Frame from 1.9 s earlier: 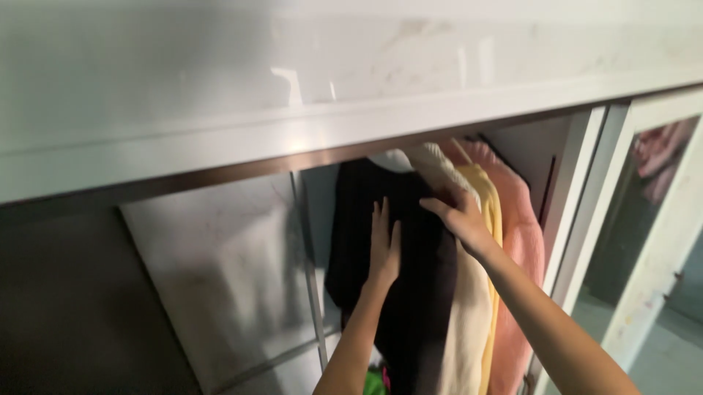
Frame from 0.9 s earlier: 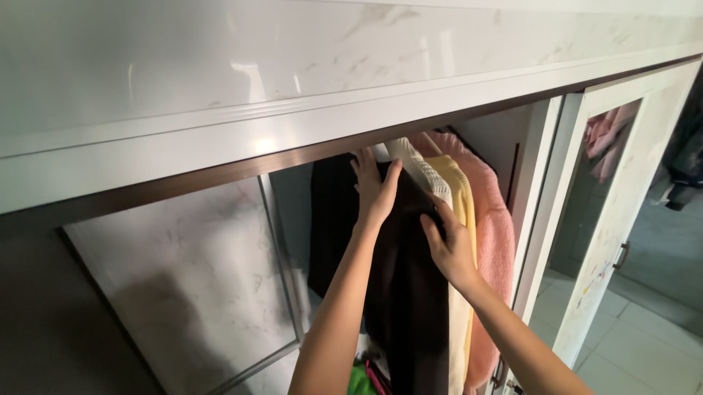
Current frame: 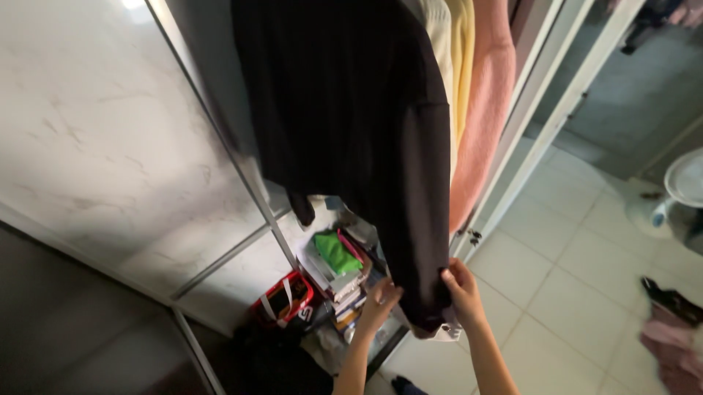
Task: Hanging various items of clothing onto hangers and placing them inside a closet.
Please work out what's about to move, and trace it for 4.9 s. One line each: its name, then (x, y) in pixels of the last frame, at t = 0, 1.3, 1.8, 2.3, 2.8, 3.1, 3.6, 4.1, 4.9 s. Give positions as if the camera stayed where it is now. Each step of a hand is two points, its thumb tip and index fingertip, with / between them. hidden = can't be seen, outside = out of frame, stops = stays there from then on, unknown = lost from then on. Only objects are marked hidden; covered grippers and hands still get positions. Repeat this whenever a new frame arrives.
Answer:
black sweater with white collar and cuffs: (346, 104) (358, 111) (354, 116) (350, 104) (350, 58) (350, 58) (350, 58) hidden hidden
left hand: (398, 290)/(397, 283) (397, 303)/(397, 307) (387, 305)/(385, 301) (385, 298)/(384, 296) (417, 295)/(404, 280) (417, 300)/(410, 288) (469, 341)/(464, 323) outside outside
right hand: (442, 270)/(438, 263) (470, 302)/(462, 304) (458, 296)/(451, 299) (445, 313)/(447, 299) (447, 307)/(451, 283) (444, 315)/(443, 295) (512, 364)/(511, 349) outside outside

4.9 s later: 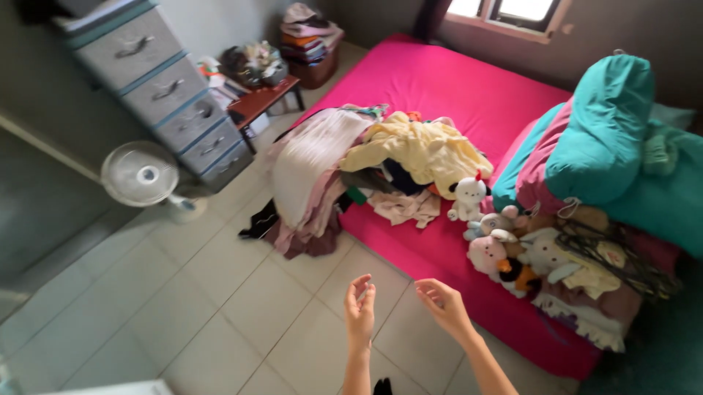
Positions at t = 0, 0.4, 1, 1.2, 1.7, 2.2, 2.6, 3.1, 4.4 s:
pale yellow long-sleeved top: (404, 148) (404, 148) (404, 148) (404, 148) (401, 143) (420, 130) (429, 134) (444, 122) (457, 127)
left hand: (371, 289)/(370, 279) (407, 202)/(407, 198) (419, 137)/(420, 137) (418, 145)/(419, 145) (415, 144)/(415, 145) (434, 143)/(433, 134) (425, 130)/(419, 126) (406, 84)/(402, 85) (445, 56)/(455, 56)
right hand: (419, 293)/(417, 284) (434, 223)/(432, 220) (433, 158)/(437, 152) (425, 153)/(429, 152) (434, 146)/(429, 146) (467, 148)/(449, 147) (504, 146)/(495, 148) (506, 121)/(509, 114) (477, 102)/(479, 85)

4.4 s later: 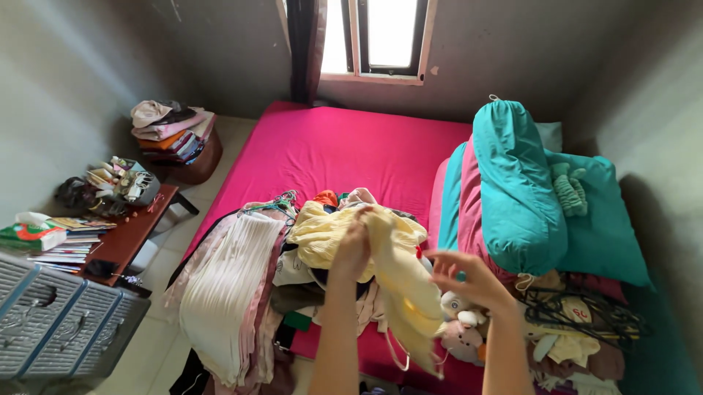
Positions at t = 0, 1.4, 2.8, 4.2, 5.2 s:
pale yellow long-sleeved top: (406, 285) (395, 277) (397, 289) (388, 291) (399, 294)
left hand: (361, 217)/(372, 209) (381, 242)/(387, 229) (382, 250)/(386, 243) (403, 264)/(396, 251) (385, 255)/(384, 241)
right hand: (432, 282)/(423, 255) (433, 240)/(435, 233) (419, 265)/(410, 257) (405, 273)/(402, 265) (421, 260)/(421, 253)

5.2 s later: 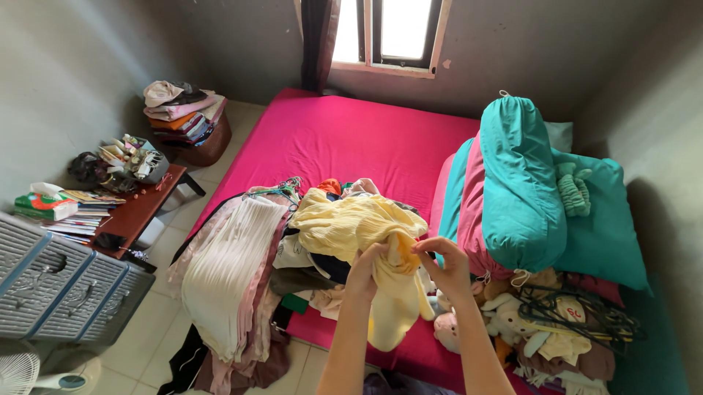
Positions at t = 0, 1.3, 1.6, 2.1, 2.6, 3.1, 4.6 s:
pale yellow long-sleeved top: (395, 285) (392, 289) (387, 286) (393, 284) (388, 292) (386, 285) (322, 252)
left hand: (384, 246)/(383, 233) (382, 252)/(379, 236) (395, 267)/(377, 240) (383, 262)/(384, 247) (390, 254)/(385, 242) (380, 254)/(377, 241) (273, 204)/(274, 204)
right hand: (418, 253)/(419, 246) (407, 261)/(407, 250) (417, 254)/(410, 253) (424, 247)/(421, 252) (411, 262)/(413, 253) (388, 273)/(389, 262) (589, 216)/(591, 221)

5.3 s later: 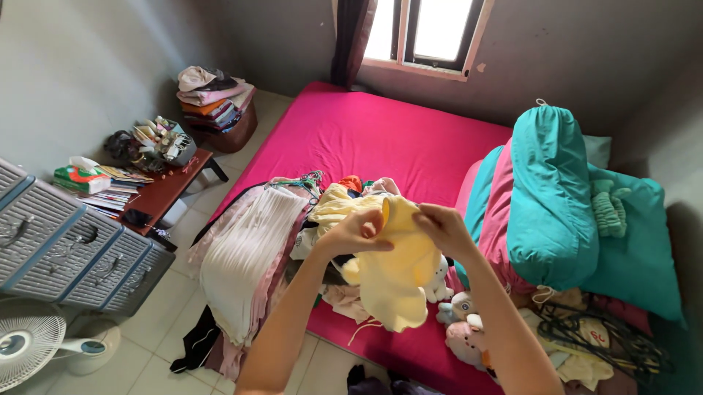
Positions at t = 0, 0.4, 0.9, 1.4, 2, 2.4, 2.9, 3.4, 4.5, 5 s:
pale yellow long-sleeved top: (398, 263) (409, 262) (427, 257) (451, 250) (420, 250) (395, 267) (399, 277) (391, 289) (391, 296) (397, 282)
left hand: (388, 248)/(383, 233) (360, 252)/(364, 259) (397, 243)/(400, 237) (422, 260)/(420, 253) (389, 244)/(400, 242) (390, 220)/(399, 213) (399, 252)/(382, 244) (390, 241)/(392, 234) (383, 260)/(393, 250) (400, 280)/(399, 268)
right hand: (416, 217)/(421, 225) (459, 193)/(457, 197) (469, 189)/(467, 180) (481, 185)/(476, 183) (496, 182)/(489, 181) (411, 257)/(407, 238) (411, 234)/(411, 235) (403, 276)/(396, 266) (409, 288)/(403, 284) (407, 298)/(420, 263)

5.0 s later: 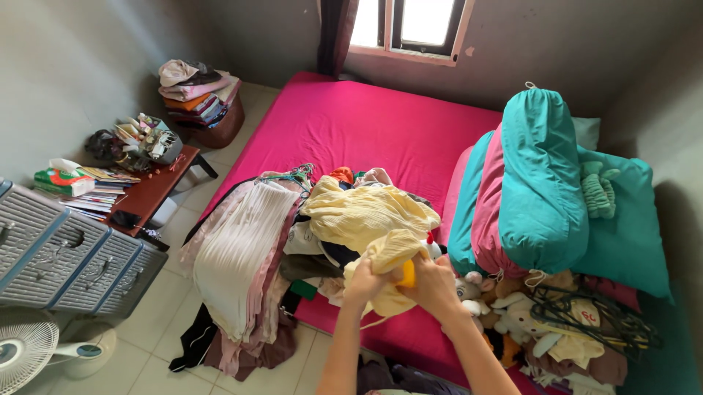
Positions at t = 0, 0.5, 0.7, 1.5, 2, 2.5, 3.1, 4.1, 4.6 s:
pale yellow long-sleeved top: (390, 272) (394, 283) (389, 283) (390, 286) (384, 282) (394, 276) (391, 283) (343, 258) (355, 249)
left hand: (392, 270)/(391, 258) (382, 254)/(387, 243) (390, 261)/(388, 249) (370, 255)/(380, 251) (400, 266)/(394, 253) (401, 268)/(388, 260) (381, 257)/(375, 246) (275, 239)/(280, 235) (268, 221)/(277, 218)
right hand: (400, 288)/(412, 252) (421, 266)/(417, 263) (402, 283)/(399, 275) (403, 280)/(407, 267) (400, 284)/(399, 276) (405, 284)/(412, 267) (403, 274)/(400, 261) (584, 221)/(590, 235) (612, 212)/(616, 224)

